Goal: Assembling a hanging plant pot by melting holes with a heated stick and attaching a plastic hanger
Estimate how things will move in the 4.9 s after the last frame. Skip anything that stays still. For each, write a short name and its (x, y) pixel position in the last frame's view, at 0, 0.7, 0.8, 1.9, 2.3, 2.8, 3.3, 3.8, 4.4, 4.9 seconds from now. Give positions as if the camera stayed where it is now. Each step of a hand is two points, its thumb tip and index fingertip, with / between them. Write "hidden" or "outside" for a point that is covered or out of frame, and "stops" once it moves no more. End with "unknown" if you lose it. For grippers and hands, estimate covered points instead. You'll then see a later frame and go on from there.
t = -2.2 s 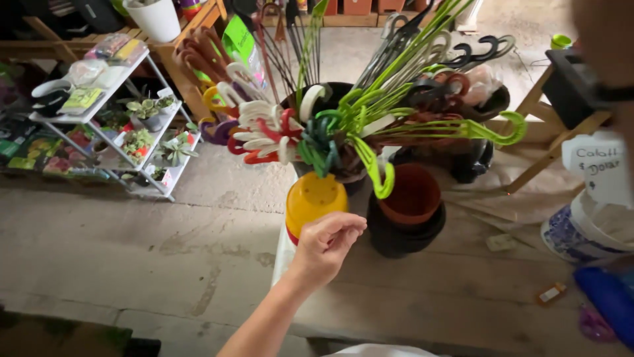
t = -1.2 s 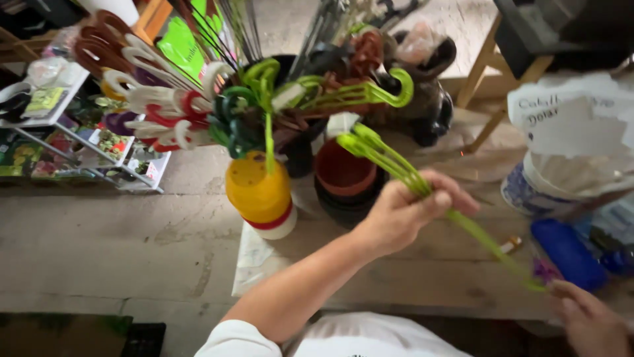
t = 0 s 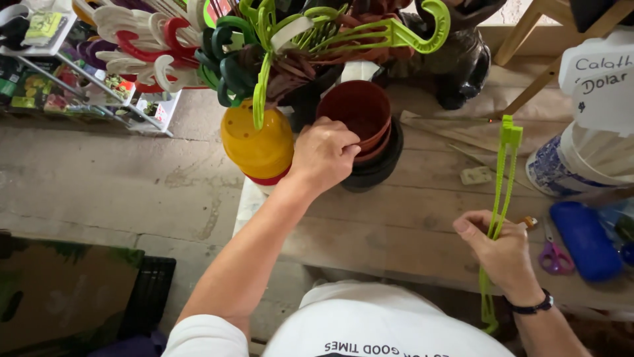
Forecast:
lime green plastic pot hanger: (498, 213) (532, 197) (496, 201) (391, 228) (432, 218) (450, 220) (441, 216) (429, 248) (408, 226) (420, 269)
small terracotta plastic pot: (355, 117) (441, 214) (416, 209) (361, 210) (361, 210) (394, 227) (366, 218) (326, 221) (305, 226) (307, 221)
left hand: (353, 145)/(350, 153) (407, 257)/(406, 259) (385, 238)/(394, 242) (388, 229)/(390, 214) (357, 211)/(348, 201) (375, 235)/(372, 192) (362, 257)/(361, 178) (336, 260)/(329, 181) (324, 262)/(315, 181) (323, 256)/(314, 179)
right hand: (459, 223)/(461, 228) (492, 207)/(482, 226) (466, 211)/(458, 201) (388, 247)/(389, 222) (415, 226)/(441, 221) (434, 223)/(444, 240) (452, 219)/(437, 190) (429, 230)/(421, 223) (423, 237)/(416, 211) (420, 236)/(413, 214)

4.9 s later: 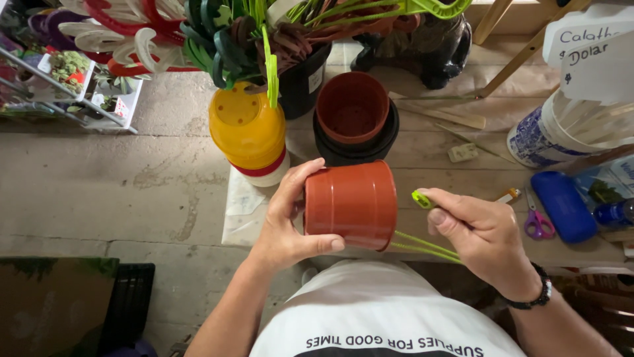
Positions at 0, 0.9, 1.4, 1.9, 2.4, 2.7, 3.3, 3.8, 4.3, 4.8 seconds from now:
lime green plastic pot hanger: (436, 248) (453, 258) (449, 254) (523, 252) (557, 235) (561, 225) (556, 221) (469, 255) (436, 263) (414, 221)
small terracotta plastic pot: (351, 205) (353, 205) (354, 209) (354, 213) (352, 214) (350, 214) (352, 219) (340, 211) (374, 242) (373, 236)
left hand: (342, 244)/(322, 163) (345, 245)/(328, 164) (346, 247)/(331, 166) (344, 245)/(329, 165) (344, 248)/(325, 164) (352, 248)/(333, 165) (357, 241)/(346, 174) (317, 198)/(327, 161) (360, 204)/(363, 174) (360, 221)/(357, 213)
right hand: (434, 215)/(424, 193) (433, 209)/(413, 204) (431, 212)/(411, 206) (428, 216)/(414, 203) (432, 215)/(416, 201) (439, 215)/(420, 207) (452, 221)/(433, 226) (428, 201)/(417, 188) (410, 198)/(400, 191) (418, 211)/(417, 205)

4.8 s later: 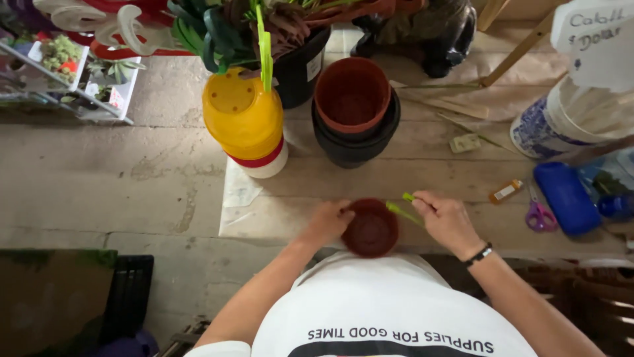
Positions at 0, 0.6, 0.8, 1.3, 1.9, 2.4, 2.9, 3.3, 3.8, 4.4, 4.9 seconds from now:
lime green plastic pot hanger: (411, 211) (440, 211) (438, 212) (414, 211) (333, 196) (328, 173) outside outside outside outside outside
small terracotta plastic pot: (369, 227) (391, 178) (394, 192) (319, 195) (309, 199) stops
bunch of lime green pot hangers: (265, 35) (265, 35) (265, 35) (265, 35) (265, 35) (265, 35) (265, 35) (265, 35) (265, 35) outside outside
left hand: (356, 212)/(353, 204) (379, 184)/(380, 196) (370, 192)/(377, 191) (298, 200)/(298, 174) (368, 219)/(370, 198) (204, 230)/(262, 146) (127, 154)/(109, 132) (122, 103)/(50, 61) (110, 80)/(19, 47) (235, 47)/(253, 14) (289, 95)/(296, 79)
right hand: (415, 201)/(414, 195) (434, 184)/(427, 178) (439, 184)/(429, 180) (419, 172)/(406, 166) (341, 196)/(329, 171) (480, 197)/(459, 172) outside outside outside (329, 35)/(316, 18) (369, 9)/outside

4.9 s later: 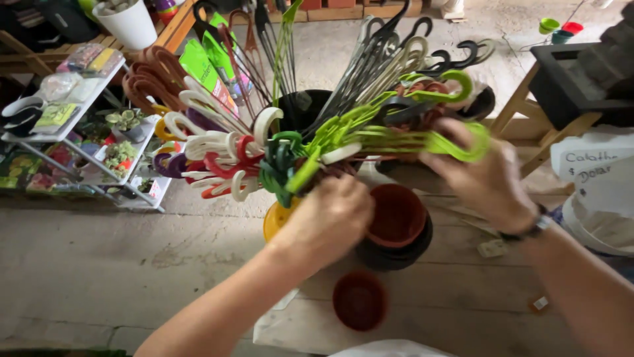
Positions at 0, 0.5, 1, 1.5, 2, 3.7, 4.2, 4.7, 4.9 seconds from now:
lime green plastic pot hanger: (411, 99) (411, 99) (411, 99) (411, 99) (378, 75) (364, 132) stops
terracotta plastic pot hanger: hidden hidden hidden hidden hidden hidden (588, 200) (539, 272) (525, 294)
bunch of lime green pot hangers: (342, 139) (294, 114) (274, 110) (293, 117) (274, 116) (256, 123) (263, 193) stops
left hand: (357, 216)/(364, 204) (345, 128)/(411, 88) (332, 138)/(361, 102) (363, 120)/(395, 69) (334, 111)/(350, 37) (343, 131)/(357, 108) (528, 216)/(524, 170) (516, 238)/(522, 239) (512, 269)/(524, 266)
right hand: (422, 158)/(433, 125) (460, 115)/(451, 109) (429, 164)/(442, 115) (389, 144)/(383, 122) (365, 62)/(357, 65) unknown

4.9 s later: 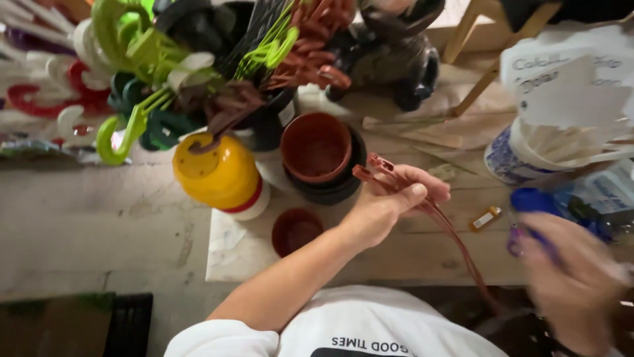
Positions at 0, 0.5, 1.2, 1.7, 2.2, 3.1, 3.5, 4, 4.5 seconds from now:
small terracotta plastic pot: (297, 232) (297, 232) (323, 236) (351, 277) (367, 280) (338, 234) (342, 235) (340, 238) (343, 268)
terracotta plastic pot hanger: (436, 213) (379, 212) (365, 228) (379, 231) (389, 229) (403, 207) (397, 212) (400, 205) (393, 229)
left hand: (426, 189)/(438, 185) (325, 220)/(332, 197) (297, 228)/(294, 227) (318, 238)/(313, 247) (323, 276)/(364, 239) (326, 269)/(327, 201) (330, 268)/(329, 203) (326, 267)/(329, 208) (326, 279)/(336, 230)
right hand: (528, 236)/(528, 222) (385, 218)/(379, 212) (373, 228)/(370, 225) (384, 236)/(385, 232) (397, 234)/(393, 227) (408, 226)/(401, 215) (403, 231)/(402, 211) (395, 225)/(384, 209) (408, 242)/(383, 228)

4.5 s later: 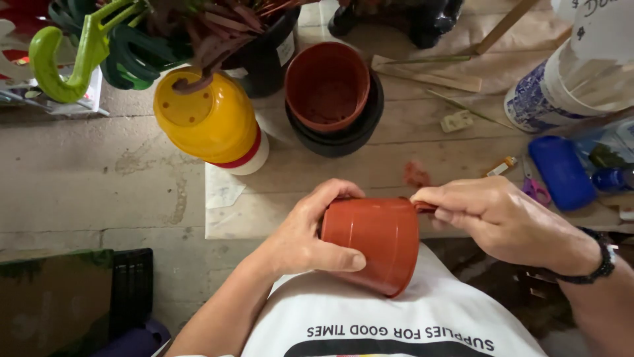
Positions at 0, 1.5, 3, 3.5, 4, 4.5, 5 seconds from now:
small terracotta plastic pot: (371, 244) (399, 285) (313, 285) (305, 276) (307, 271) (308, 267) (304, 262)
terracotta plastic pot hanger: (426, 198) (562, 173) (392, 218) (383, 218) (393, 203) (391, 206) (400, 191)
left hand: (357, 261)/(362, 201) (379, 298)/(391, 243) (346, 294)/(365, 243) (340, 282)/(362, 236) (342, 276)/(363, 240) (343, 271)/(366, 236) (342, 267)/(361, 242)
right hand: (443, 214)/(414, 196) (483, 248)/(480, 253) (393, 255)/(360, 244) (385, 252)/(367, 236) (390, 247)/(374, 228) (402, 233)/(365, 229) (396, 234)/(367, 226)

